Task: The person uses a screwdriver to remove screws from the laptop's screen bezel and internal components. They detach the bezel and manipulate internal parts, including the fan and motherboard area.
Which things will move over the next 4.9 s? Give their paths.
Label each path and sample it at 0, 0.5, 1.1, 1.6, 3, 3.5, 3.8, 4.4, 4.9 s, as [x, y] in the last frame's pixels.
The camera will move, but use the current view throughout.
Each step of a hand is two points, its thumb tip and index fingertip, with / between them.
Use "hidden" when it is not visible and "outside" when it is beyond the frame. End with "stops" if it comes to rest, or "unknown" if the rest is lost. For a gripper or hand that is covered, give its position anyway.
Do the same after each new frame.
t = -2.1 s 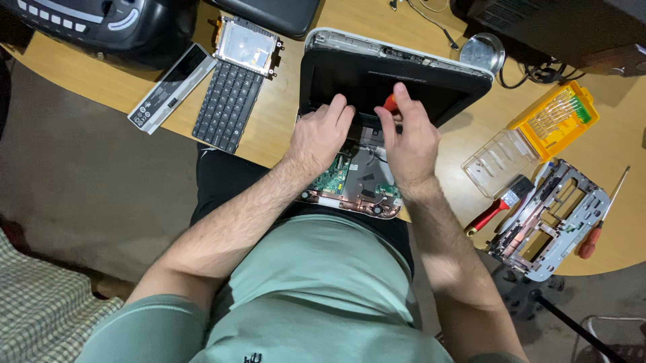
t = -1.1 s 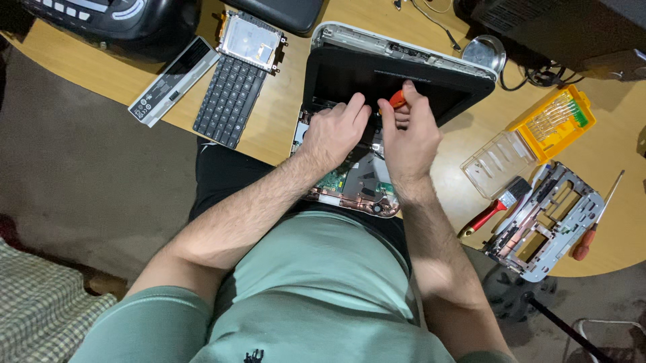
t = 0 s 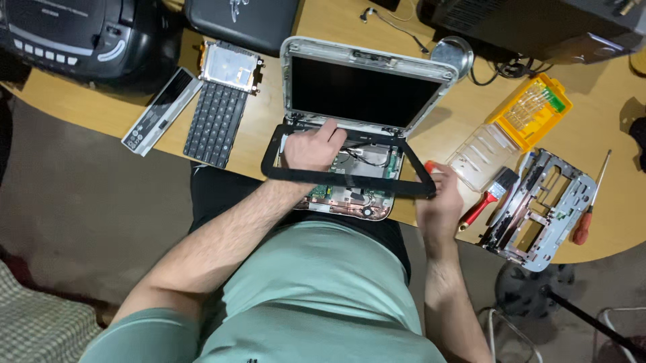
black laptop screen bezel: [348, 159] [323, 209] [342, 196] [344, 189] [335, 185] [368, 193] [378, 196] [373, 192] [377, 191]
orange-red precision bit screwdriver: [430, 167] [403, 170] [400, 181] [400, 181] [414, 181] [504, 196] [376, 197] [354, 194] [366, 203]
left hand: [335, 131]/[335, 141] [329, 169]/[325, 175] [250, 165]/[268, 160] [269, 171]/[274, 173] [260, 164]/[281, 158] [294, 178]/[317, 176] [309, 188]/[330, 184] [312, 204]/[335, 177] [309, 202]/[332, 178]
right hand: [414, 180]/[435, 164] [425, 184]/[393, 173] [421, 174]/[414, 177] [422, 180]/[409, 182] [407, 185]/[415, 174] [488, 195]/[505, 186] [364, 200]/[378, 186] [345, 194]/[366, 187] [359, 204]/[378, 194]

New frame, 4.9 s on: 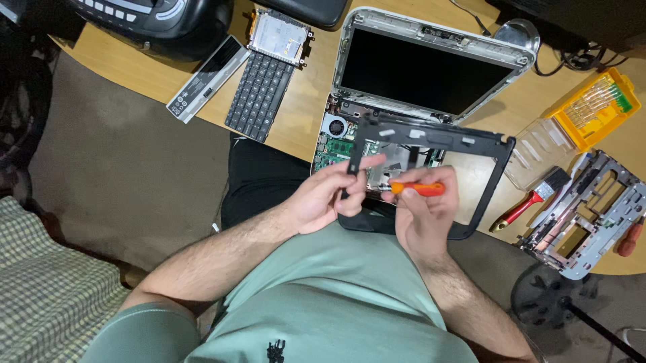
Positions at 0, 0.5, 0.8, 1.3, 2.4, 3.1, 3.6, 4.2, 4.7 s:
black laptop screen bezel: [426, 176] [418, 174] [421, 172] [439, 175] [434, 156] [492, 204] [550, 228] [593, 221] [642, 199]
orange-red precision bit screwdriver: [412, 189] [395, 180] [409, 186] [504, 227] [528, 224] [505, 276] [520, 298] [542, 276] [588, 269]
left hand: [353, 181]/[378, 159] [353, 182]/[379, 158] [350, 180]/[375, 156] [356, 190]/[387, 209] [361, 194]/[382, 191] [437, 169]/[459, 149] [498, 232]/[498, 207] [533, 247]/[553, 207] [539, 230]/[561, 197]
right hand: [405, 188]/[426, 180] [386, 179]/[410, 175] [402, 183]/[425, 176] [495, 237]/[488, 233] [502, 211]/[503, 198] [491, 263]/[492, 258] [515, 280]/[521, 276] [543, 257]/[548, 259] [593, 255]/[591, 246]

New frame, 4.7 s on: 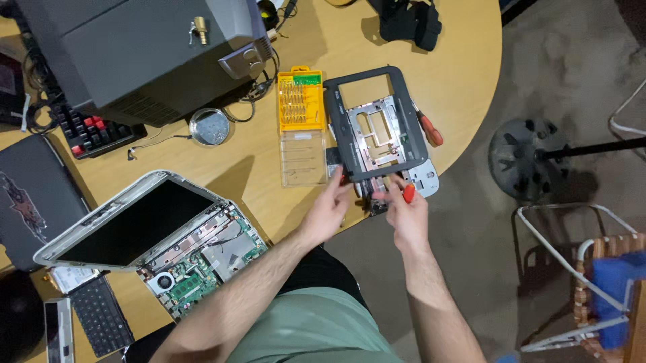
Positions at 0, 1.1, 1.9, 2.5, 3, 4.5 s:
black laptop screen bezel: [376, 123] [311, 170] stops
orange-red precision bit screwdriver: [409, 193] [284, 239] [282, 230] [278, 224] [244, 251] [288, 209]
left hand: [345, 207]/[337, 171] [160, 322]/[159, 319] [159, 305]/[150, 291] [157, 301]/[150, 290] [202, 318]/[210, 309] [145, 288]/[131, 279]
right hand: [393, 185]/[391, 177] [272, 250]/[275, 246] [268, 240]/[277, 240] [269, 223]/[273, 238] [237, 242]/[245, 261] [287, 194]/[287, 206]

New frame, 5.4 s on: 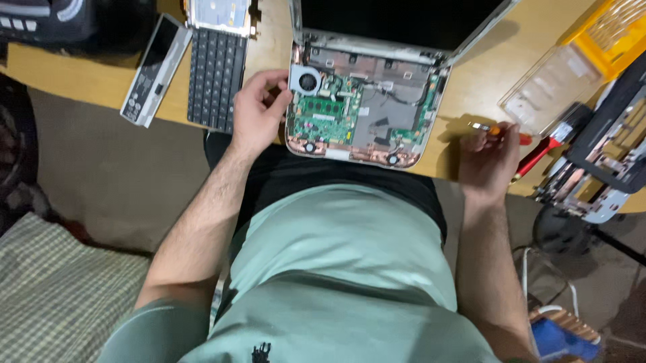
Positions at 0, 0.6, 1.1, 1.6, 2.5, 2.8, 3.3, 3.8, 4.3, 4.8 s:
orange-red precision bit screwdriver: [500, 132] [461, 145] [405, 156] [372, 160] [413, 161] [448, 159] [444, 160] [443, 161] [449, 155] [442, 149]
left hand: [286, 91]/[286, 73] [290, 90]/[290, 70] [288, 90]/[290, 71] [287, 89]/[289, 71] [287, 86]/[291, 71] [286, 86]/[287, 70] [286, 85]/[285, 73] [279, 87]/[280, 72] [275, 86]/[274, 70] [396, 145]/[400, 126]
right hand: [516, 125]/[497, 129] [460, 141]/[460, 146] [405, 158]/[396, 149] [369, 167]/[359, 148] [404, 160]/[405, 155] [438, 152]/[443, 154] [435, 154]/[439, 154] [430, 155]/[435, 152] [443, 150]/[443, 147] [442, 155]/[447, 141]

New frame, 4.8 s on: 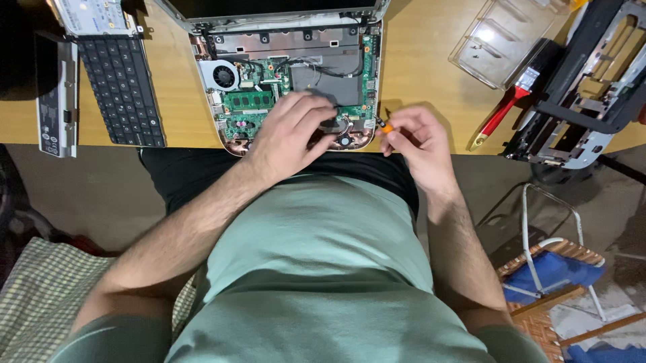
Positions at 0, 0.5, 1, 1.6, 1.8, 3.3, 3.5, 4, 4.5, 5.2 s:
orange-red precision bit screwdriver: [390, 127] [385, 133] [375, 126] [374, 125] [374, 125] [362, 135] [361, 134] [357, 129] stops
left hand: [334, 135]/[333, 114] [343, 143]/[341, 116] [332, 113]/[339, 114] [335, 110]/[339, 114] stops
right hand: [390, 134]/[393, 117] [369, 129]/[366, 123] [363, 123]/[361, 122] [360, 119]/[359, 118] [361, 119]/[359, 119] [354, 124]/[355, 126] [353, 124]/[357, 128] [353, 124]/[361, 130] stops

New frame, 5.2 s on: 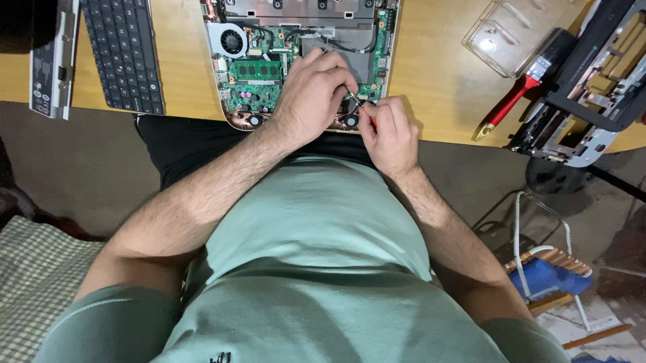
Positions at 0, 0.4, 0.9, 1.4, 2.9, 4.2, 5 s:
orange-red precision bit screwdriver: [366, 110] [366, 109] [380, 119] [374, 115] [371, 117] [368, 116] [389, 125]
right hand: [363, 106]/[372, 114] [364, 107]/[372, 113] [372, 106]/[379, 110] [369, 106]/[373, 111] [365, 108]/[370, 111] [361, 106]/[368, 110] [379, 111]/[383, 114]

